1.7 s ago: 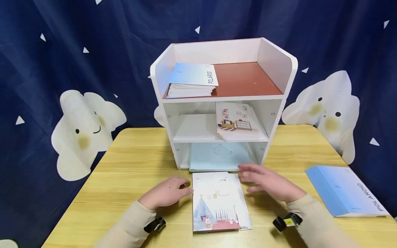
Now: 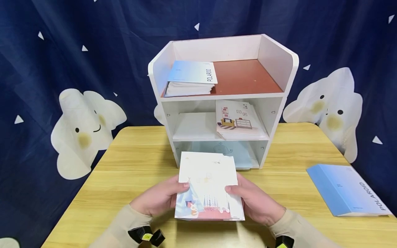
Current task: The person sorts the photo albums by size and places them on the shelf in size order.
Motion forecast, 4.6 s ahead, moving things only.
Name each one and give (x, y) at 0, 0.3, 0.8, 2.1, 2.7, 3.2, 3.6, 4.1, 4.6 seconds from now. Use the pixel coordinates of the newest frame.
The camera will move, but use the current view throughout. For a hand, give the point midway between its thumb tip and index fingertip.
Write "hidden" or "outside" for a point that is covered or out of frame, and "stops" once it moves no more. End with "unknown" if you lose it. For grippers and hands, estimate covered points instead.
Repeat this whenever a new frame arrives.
white album with tent illustration: (209, 186) (198, 180) (193, 168) (191, 152) (195, 136) (194, 129) (194, 128) (193, 120) (193, 118)
left hand: (193, 183) (182, 176) (177, 166) (173, 145) (178, 147) (173, 148) (188, 160) (193, 148) (194, 147)
right hand: (221, 181) (212, 174) (207, 164) (196, 199) (197, 168) (202, 164) (210, 162) (205, 152) (203, 154)

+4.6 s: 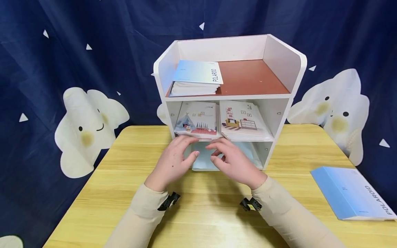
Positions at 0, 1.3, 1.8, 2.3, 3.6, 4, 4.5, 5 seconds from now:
blue gradient Polaroid album: (353, 193) (353, 193) (339, 192) (328, 192) (274, 201) (220, 200) (221, 198) (221, 197)
left hand: (198, 147) (202, 171) (201, 174) (200, 174) (202, 177) (201, 177) (200, 181) (202, 182)
right hand: (207, 154) (303, 160) unknown

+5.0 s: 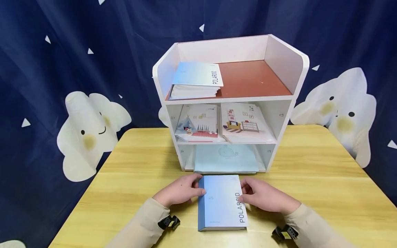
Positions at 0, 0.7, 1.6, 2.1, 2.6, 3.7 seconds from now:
blue gradient Polaroid album: (222, 202) (223, 201) (228, 190) (250, 149) (269, 114) hidden
left hand: (204, 184) (210, 184) (210, 171) (227, 158) (238, 117) unknown
right hand: (237, 198) (237, 195) (235, 185) unknown

